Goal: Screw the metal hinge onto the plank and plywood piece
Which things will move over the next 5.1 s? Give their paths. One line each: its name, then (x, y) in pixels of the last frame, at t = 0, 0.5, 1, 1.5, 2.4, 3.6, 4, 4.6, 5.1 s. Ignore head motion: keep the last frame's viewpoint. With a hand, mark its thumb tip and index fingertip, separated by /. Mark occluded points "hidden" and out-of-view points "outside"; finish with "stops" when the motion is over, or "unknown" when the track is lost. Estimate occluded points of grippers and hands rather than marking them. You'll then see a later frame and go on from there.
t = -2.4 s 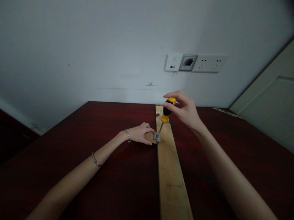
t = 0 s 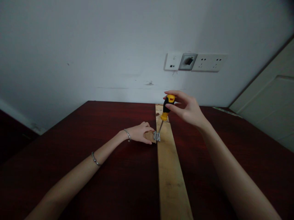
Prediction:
yellow and black screwdriver: (165, 113) (166, 112) (170, 114) (168, 116) (166, 118) stops
right hand: (167, 106)/(164, 94) (169, 104)/(167, 90) (174, 106)/(171, 90) (171, 110)/(167, 96) (167, 112)/(164, 98) (167, 110)/(162, 102) (162, 112)/(161, 106) (162, 112)/(161, 104) (164, 109)/(166, 103)

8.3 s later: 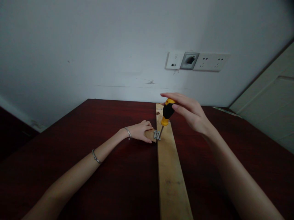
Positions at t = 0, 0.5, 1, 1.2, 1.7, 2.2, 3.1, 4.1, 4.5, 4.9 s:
right hand: (171, 107)/(161, 97) (172, 108)/(162, 96) (170, 109)/(159, 98) (167, 111)/(162, 102) (170, 110)/(162, 97) (172, 108)/(162, 98) (171, 108)/(163, 100) (169, 112)/(163, 101) (167, 113)/(161, 99) (166, 114)/(162, 100)

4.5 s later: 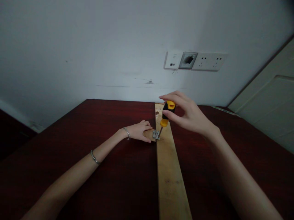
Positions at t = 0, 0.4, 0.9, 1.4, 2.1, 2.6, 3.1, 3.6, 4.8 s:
right hand: (165, 113)/(159, 99) (164, 114)/(160, 100) (163, 117)/(160, 99) (167, 116)/(163, 103) (166, 115)/(167, 104) (168, 115)/(162, 102) (167, 114)/(164, 104) (166, 115)/(165, 104) (164, 118)/(160, 101)

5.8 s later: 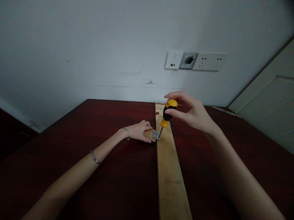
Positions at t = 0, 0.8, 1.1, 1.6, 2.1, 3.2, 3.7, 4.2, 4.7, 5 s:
right hand: (167, 112)/(163, 99) (168, 118)/(164, 102) (167, 118)/(164, 105) (164, 119)/(164, 102) (171, 115)/(163, 98) (165, 115)/(164, 100) (175, 116)/(162, 98) (164, 116)/(163, 101) (167, 111)/(167, 100) (163, 113)/(166, 102)

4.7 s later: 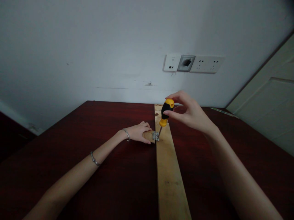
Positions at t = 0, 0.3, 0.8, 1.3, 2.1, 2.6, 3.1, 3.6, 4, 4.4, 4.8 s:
right hand: (165, 113)/(166, 102) (161, 114)/(165, 103) (164, 116)/(161, 101) (168, 115)/(160, 104) (167, 116)/(160, 103) (167, 114)/(159, 101) (166, 119)/(161, 100) (166, 117)/(163, 103) (167, 114)/(164, 100) stops

